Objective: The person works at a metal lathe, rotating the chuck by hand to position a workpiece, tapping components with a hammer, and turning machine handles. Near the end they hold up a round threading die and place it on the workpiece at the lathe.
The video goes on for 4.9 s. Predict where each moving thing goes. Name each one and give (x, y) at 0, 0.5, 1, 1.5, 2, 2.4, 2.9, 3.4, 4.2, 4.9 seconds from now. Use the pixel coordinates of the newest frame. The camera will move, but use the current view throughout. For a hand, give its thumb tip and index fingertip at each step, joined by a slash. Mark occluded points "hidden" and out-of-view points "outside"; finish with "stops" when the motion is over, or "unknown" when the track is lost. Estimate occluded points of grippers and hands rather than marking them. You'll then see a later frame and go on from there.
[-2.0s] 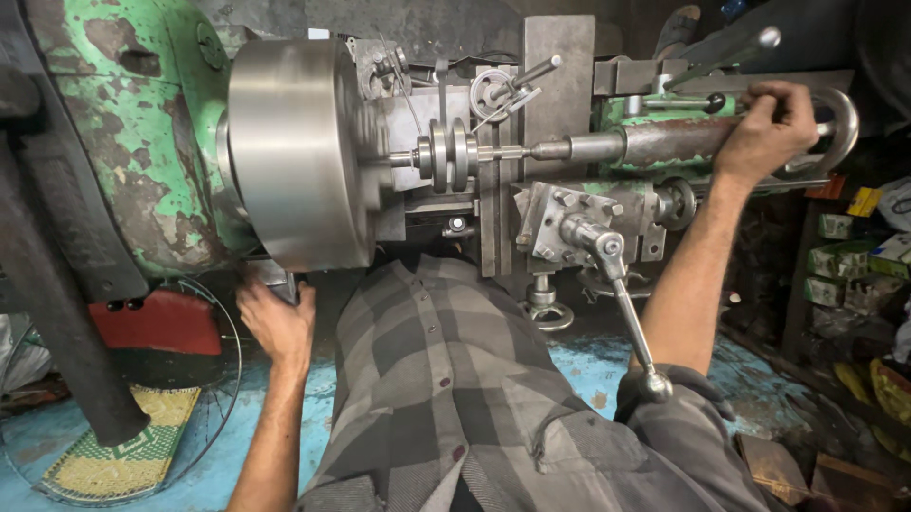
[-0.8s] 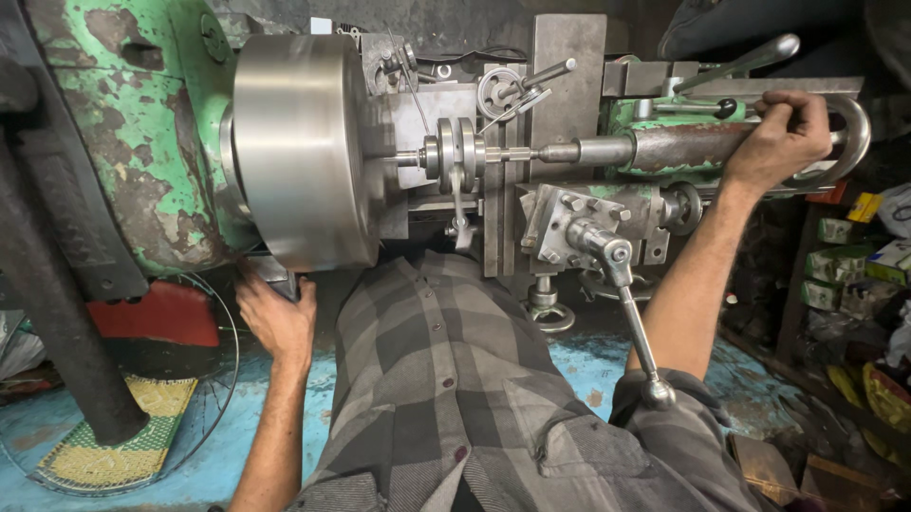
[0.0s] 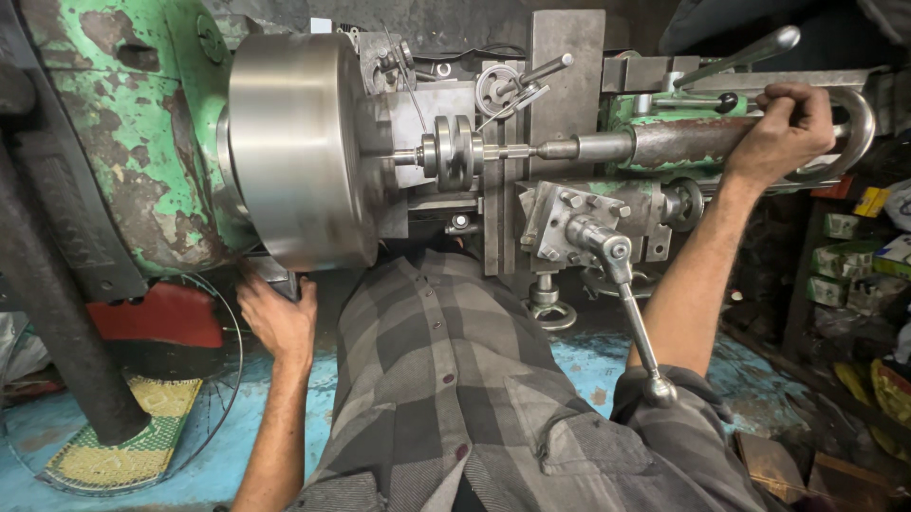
left hand: (307, 279)/(237, 259) (307, 278)/(238, 261) (306, 278)/(237, 261) (306, 278)/(236, 258) (306, 278)/(239, 260) (306, 279)/(238, 262) (307, 280)/(239, 260) (313, 271)/(254, 249) (260, 157)/(201, 147) (302, 254)/(260, 242)

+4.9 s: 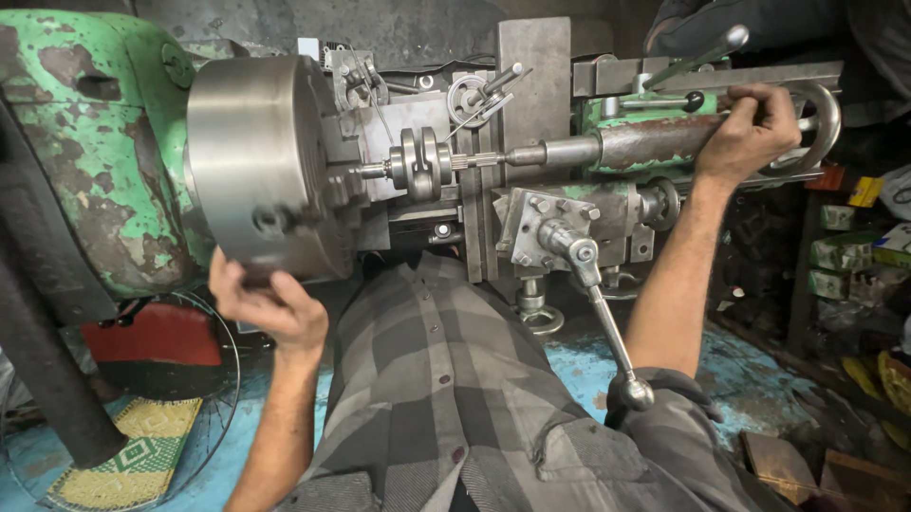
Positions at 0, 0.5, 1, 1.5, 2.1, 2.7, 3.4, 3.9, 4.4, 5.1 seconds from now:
steel lathe chuck: (265, 168) (272, 168) (270, 164) (277, 169) (279, 187) (271, 192) stops
dark-handled sledge hammer: (23, 313) (23, 313) (23, 313) (23, 313) (23, 313) (126, 276) (535, 286) (486, 272) (642, 324) (280, 292)
flat metal strip: hidden hidden hidden hidden outside outside outside (395, 202) (398, 196) outside
left hand: (278, 270)/(235, 260) (234, 255)/(244, 249) (209, 173)/(224, 176) (213, 147)/(165, 130) (279, 291)/(244, 263) outside (37, 315)/(18, 304) (358, 219)/(343, 213) (357, 216)/(342, 207) outside
right hand: (750, 102)/(738, 93) (751, 100)/(737, 91) (743, 95)/(730, 84) (731, 371)/(717, 337) (134, 363)/(141, 313) (244, 386)/(227, 329) (508, 274)/(541, 235) (476, 252)/(500, 214) (629, 311)/(632, 269) (288, 309)/(246, 201)

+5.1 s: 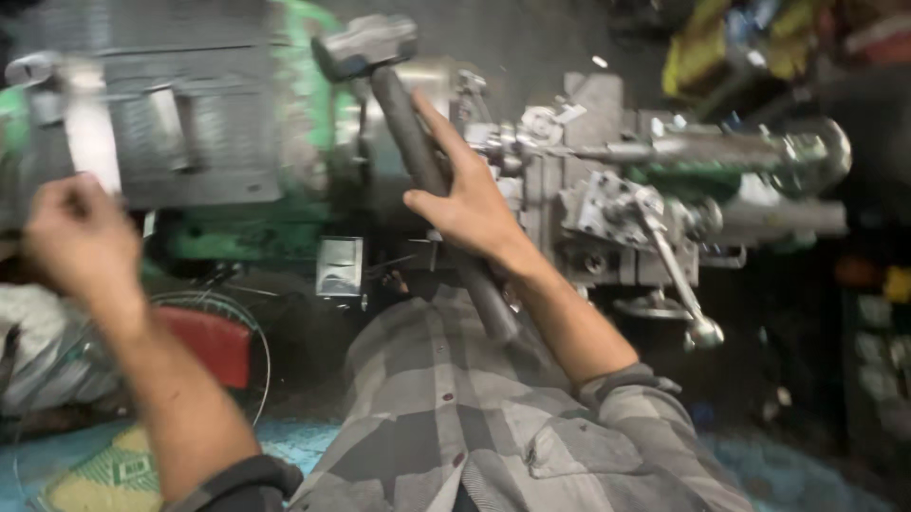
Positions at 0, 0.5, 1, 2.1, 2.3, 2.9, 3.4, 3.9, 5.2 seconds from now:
dark-handled sledge hammer: (420, 164) (257, 159) (265, 180) stops
flat metal strip: (91, 128) (134, 127) hidden hidden hidden hidden hidden hidden hidden
steel tailstock handwheel: (811, 156) (811, 156) (811, 156) (825, 178) (825, 177) (827, 177) (813, 166) (812, 165) (806, 160)
left hand: (88, 180)/(97, 183) (148, 183)/(131, 166) (249, 269)/(233, 271) (341, 282)/(308, 266) (345, 282)/(309, 263) (351, 294)/(317, 272) (373, 244)/(345, 217) (378, 90)/(387, 73) (370, 89)/(386, 76)
right hand: (413, 192)/(422, 87) (252, 173)/(248, 105) (899, 207)/outside (774, 131)/(812, 139) (774, 131)/(813, 141) (778, 128)/(814, 143) (843, 165)/(860, 163) (847, 168)/(848, 152) (728, 150)/(712, 145)

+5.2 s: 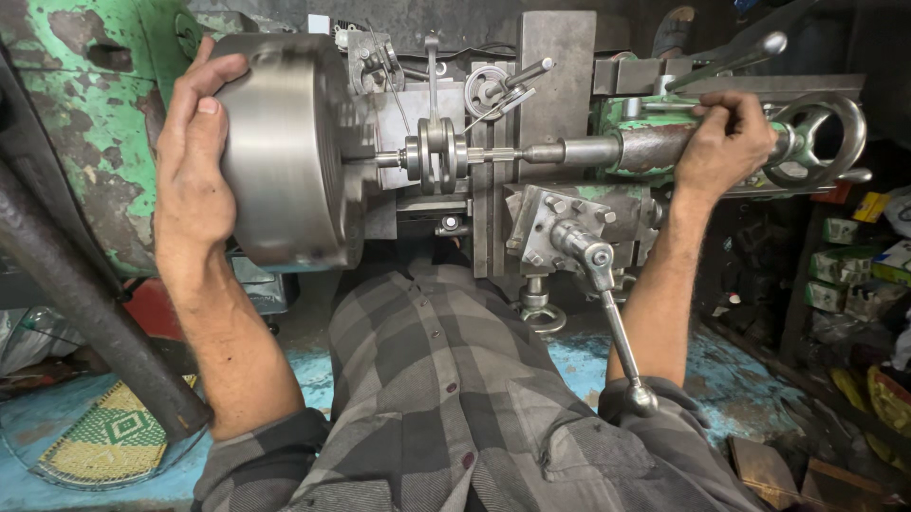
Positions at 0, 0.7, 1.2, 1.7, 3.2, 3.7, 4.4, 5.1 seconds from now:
left hand: (210, 103)/(239, 65) (267, 259)/(218, 220) (304, 272)/(284, 242) (231, 153)/(181, 132) (276, 288)/(234, 268) (287, 258)/(254, 224) (212, 104)/(232, 55) (228, 191)/(196, 169)

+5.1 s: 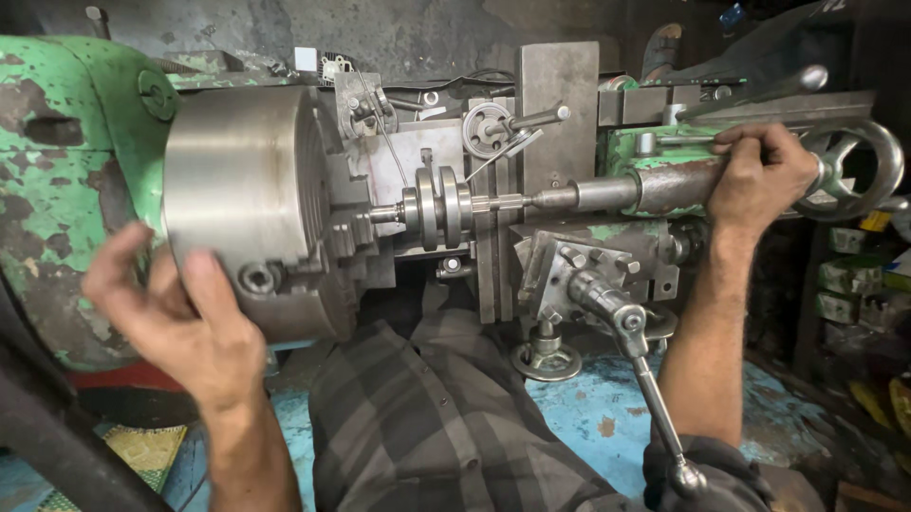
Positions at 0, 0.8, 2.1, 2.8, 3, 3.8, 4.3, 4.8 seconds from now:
left hand: (199, 271)/(161, 247) (198, 295)/(161, 251) (215, 310)/(160, 260) (205, 283)/(171, 255) (212, 306)/(194, 323) (268, 332)/(243, 331) (191, 287)/(177, 305) (277, 332)/(245, 313)

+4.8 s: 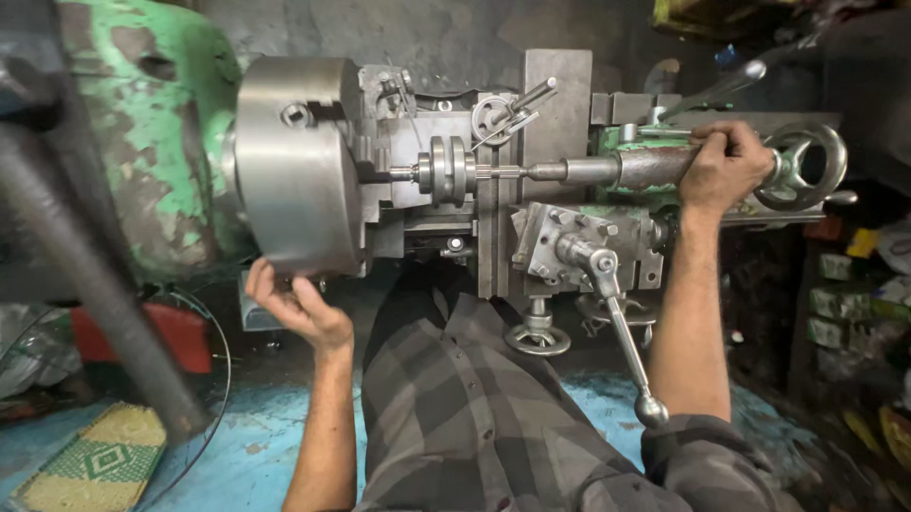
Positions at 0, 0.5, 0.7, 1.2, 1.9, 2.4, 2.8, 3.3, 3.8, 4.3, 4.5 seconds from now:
steel lathe chuck: (299, 165) (305, 195) (302, 198) (289, 273) stops
small crankshaft with connecting rod: (447, 171) (450, 187) stops
dark-handled sledge hammer: (85, 270) (85, 270) (85, 270) (72, 282) (639, 361) (580, 309) (562, 308) (774, 473) (527, 292) (222, 194) (138, 162)
steel wedge block: hidden outside outside outside outside (225, 144) (450, 140) (463, 128) (376, 188) outside outside
left hand: (298, 281)/(271, 264) (286, 239)/(286, 226) (274, 238)/(286, 222) (175, 304)/(175, 264) (2, 146)/outside (250, 169)/(247, 145) (457, 149)/(458, 124) (461, 146)/(469, 121) (380, 200)/(376, 173) (1, 142)/outside outside
right hand: (720, 139)/(703, 129) (705, 120)/(696, 116) (697, 116)/(709, 98) (572, 391)/(545, 371) (595, 302)/(646, 249) (537, 269)/(561, 231) (530, 253)/(552, 205) (626, 352)/(639, 288) (503, 235)/(501, 187) (144, 161)/(129, 64) (64, 141)/(55, 31)

